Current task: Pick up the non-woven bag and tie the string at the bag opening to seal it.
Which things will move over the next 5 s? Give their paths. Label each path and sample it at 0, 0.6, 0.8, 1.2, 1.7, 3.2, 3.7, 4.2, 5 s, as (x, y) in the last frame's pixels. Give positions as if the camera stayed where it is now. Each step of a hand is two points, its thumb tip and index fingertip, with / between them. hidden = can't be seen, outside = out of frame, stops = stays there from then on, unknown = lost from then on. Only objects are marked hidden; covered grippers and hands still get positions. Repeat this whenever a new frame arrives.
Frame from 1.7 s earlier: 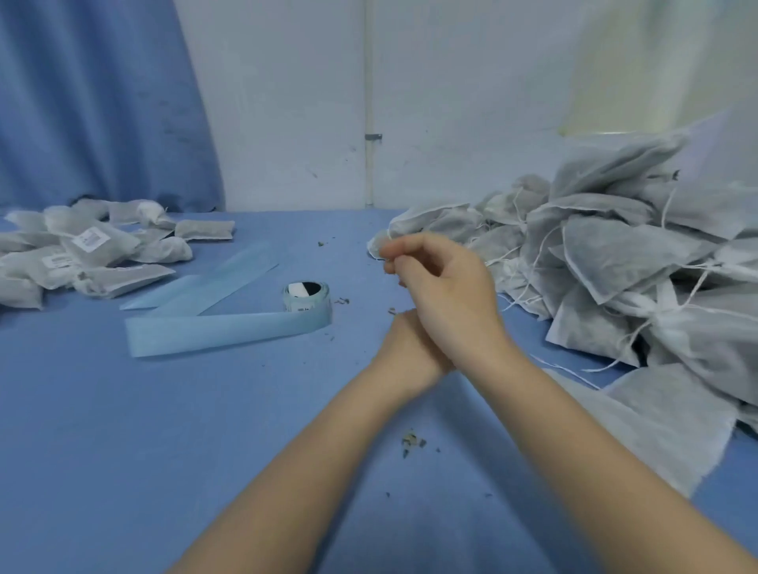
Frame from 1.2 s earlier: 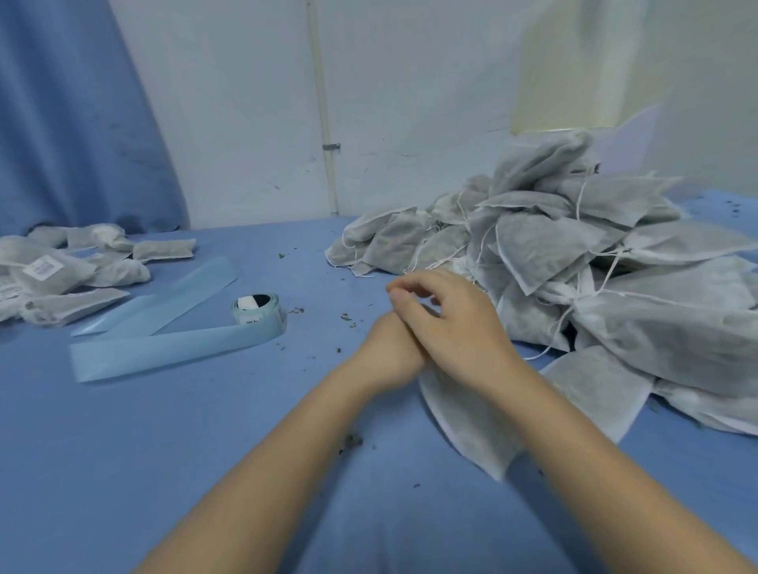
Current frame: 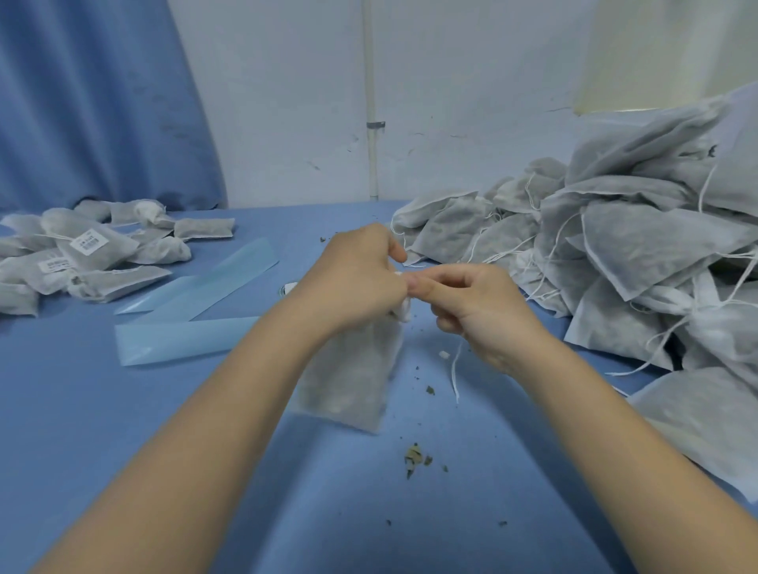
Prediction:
white non-woven drawstring bag: (349, 369) (314, 391) (314, 392) (309, 391) (308, 398) (289, 390) (293, 389) (371, 401) (365, 334)
left hand: (401, 285)/(407, 255) (419, 295)/(412, 321) (396, 289)/(396, 313) (397, 299)/(390, 309) (378, 294)/(388, 311) (391, 306)/(397, 294) (395, 297)/(403, 302) (344, 263)/(351, 267) (394, 302)/(399, 312)
right hand: (400, 282)/(396, 288) (402, 305)/(414, 328) (421, 294)/(426, 312) (416, 308)/(391, 272) (394, 320)/(385, 301) (407, 307)/(406, 312) (400, 300)/(393, 304) (383, 281)/(384, 283) (403, 310)/(409, 314)

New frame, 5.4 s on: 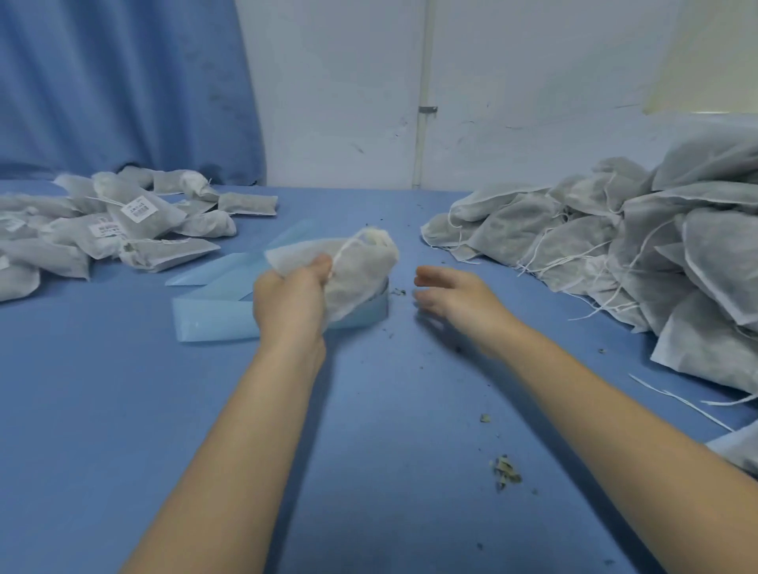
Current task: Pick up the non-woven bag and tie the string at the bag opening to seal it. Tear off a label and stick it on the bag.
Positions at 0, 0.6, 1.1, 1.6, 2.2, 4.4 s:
white non-woven drawstring bag: (341, 272) (319, 274) (343, 266) (400, 276) (401, 271) (167, 211)
white non-woven drawstring bag: (740, 450) (740, 450) (740, 450) (740, 450) (740, 450) outside
white barcode label: hidden (389, 295) (388, 311) (415, 267) (413, 271) (176, 217)
left hand: (330, 259)/(322, 261) (308, 263)/(300, 265) (334, 252)/(324, 249) (400, 252)/(407, 259) (420, 286)/(411, 264) (653, 403)/(642, 364)
right hand: (418, 294)/(409, 276) (369, 304)/(389, 288) (376, 314)/(393, 310) (409, 258)/(424, 250) (411, 248)/(419, 237) (659, 322)/(654, 316)

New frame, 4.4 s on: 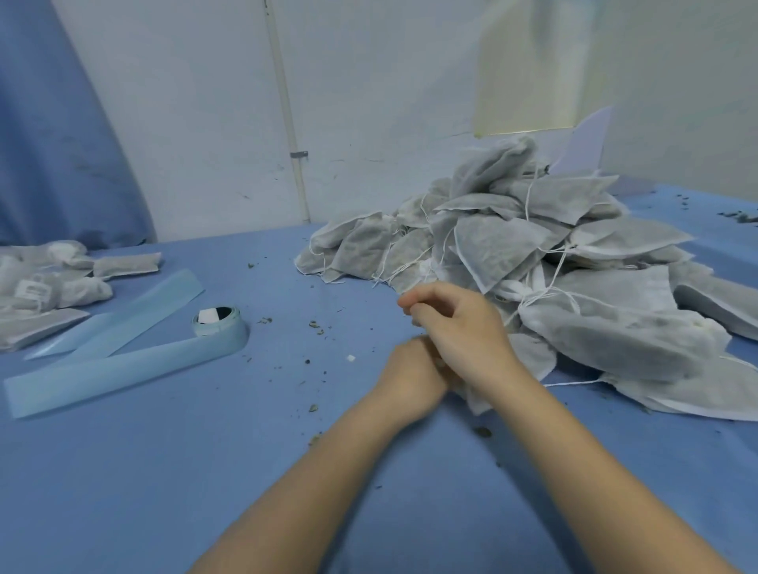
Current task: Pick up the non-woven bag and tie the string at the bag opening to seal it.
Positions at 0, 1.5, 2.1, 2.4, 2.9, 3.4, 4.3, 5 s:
white non-woven drawstring bag: (509, 367) (195, 390) (208, 401) (207, 404) (182, 422) (161, 413) (187, 411) (280, 417)
left hand: (442, 366)/(439, 338) (293, 314)/(295, 342) (263, 310)/(271, 317) (262, 309)/(275, 316) (269, 312)/(277, 326) (265, 311)/(266, 324) (252, 304)/(258, 318) (225, 294)/(237, 297)
right hand: (413, 305)/(396, 302) (325, 293)/(315, 296) (285, 323)/(245, 305) (276, 323)/(264, 315) (269, 320)/(270, 333) (276, 315)/(262, 327) (275, 309)/(272, 323) (262, 311)/(262, 312)

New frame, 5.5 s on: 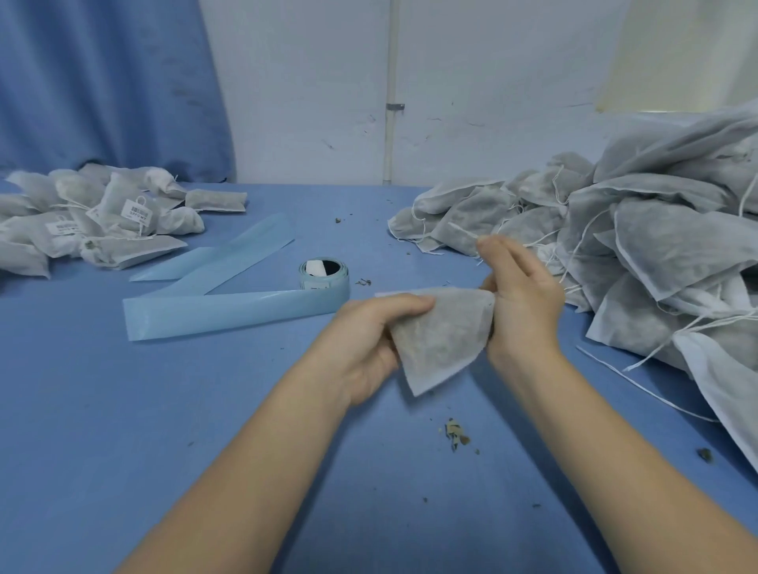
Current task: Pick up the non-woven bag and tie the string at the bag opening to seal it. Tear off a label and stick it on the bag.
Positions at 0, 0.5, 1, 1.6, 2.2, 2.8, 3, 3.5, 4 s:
white non-woven drawstring bag: (441, 334) (396, 305) (293, 255) (301, 257) (301, 263) (306, 263) (308, 264) (331, 266) (352, 272)
white barcode label: hidden hidden hidden hidden (341, 285) (337, 300) (327, 308) (344, 264) (367, 263)
left hand: (433, 301)/(445, 300) (406, 288)/(413, 288) (275, 242)/(283, 247) (284, 241)/(289, 247) (285, 250)/(285, 253) (294, 252)/(296, 255) (289, 247)/(290, 253) (327, 244)/(326, 249) (370, 282)/(361, 256)
right hand: (475, 241)/(478, 239) (413, 293)/(417, 289) (343, 307)/(355, 253) (293, 293)/(343, 266) (332, 292)/(342, 288) (320, 313)/(338, 304) (321, 318)/(334, 313) (336, 254)/(344, 248) (348, 235)/(360, 238)

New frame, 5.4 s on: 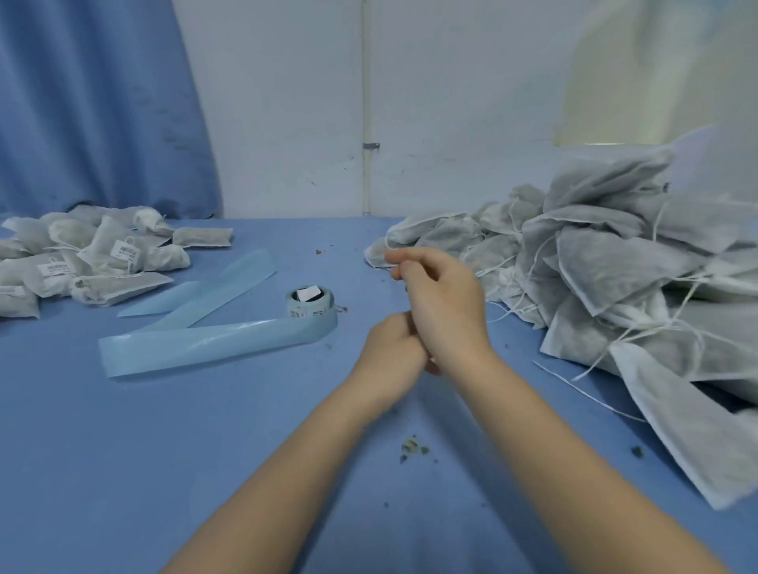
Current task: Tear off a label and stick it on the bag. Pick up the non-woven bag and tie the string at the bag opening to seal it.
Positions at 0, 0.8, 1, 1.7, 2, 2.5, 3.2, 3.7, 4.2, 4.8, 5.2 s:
white non-woven drawstring bag: (687, 420) (561, 403) (474, 356) (391, 349) (340, 355) (332, 364) (315, 372) (316, 372) (316, 383) stops
right hand: (404, 263)/(379, 254) (529, 283)/(515, 305) (500, 270)/(517, 313) (442, 291)/(438, 322) (442, 294)/(444, 335) (430, 326)/(409, 289) (405, 326)/(416, 318) (416, 316)/(414, 332) (413, 321)/(405, 326) (419, 314)/(422, 325) (415, 312)/(412, 327)

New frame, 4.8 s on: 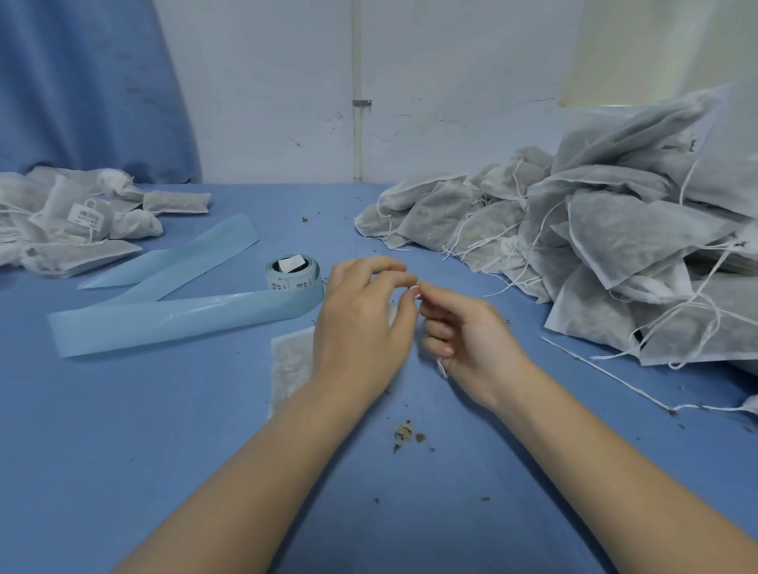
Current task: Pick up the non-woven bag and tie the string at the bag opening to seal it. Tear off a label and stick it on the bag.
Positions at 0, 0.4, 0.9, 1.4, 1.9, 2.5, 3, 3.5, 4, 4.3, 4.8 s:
white non-woven drawstring bag: (302, 363) (303, 362) (375, 377) (411, 352) (409, 314) (331, 278) (229, 259) (265, 257) stops
left hand: (402, 292)/(405, 285) (399, 290)/(399, 294) (399, 268)/(408, 278) (392, 256)/(387, 261) (404, 290)/(419, 295) (328, 263)/(331, 260) (216, 252)/(218, 248) (247, 242)/(245, 245) stops
right hand: (415, 286)/(419, 298) (411, 283)/(407, 300) (408, 280)/(406, 288) (430, 255)/(431, 261) (433, 266)/(436, 267) (354, 253)/(353, 243) (280, 302)/(301, 247) (266, 311)/(307, 262) (310, 283)/(313, 282) (308, 282)/(309, 269) (298, 291)/(307, 291)

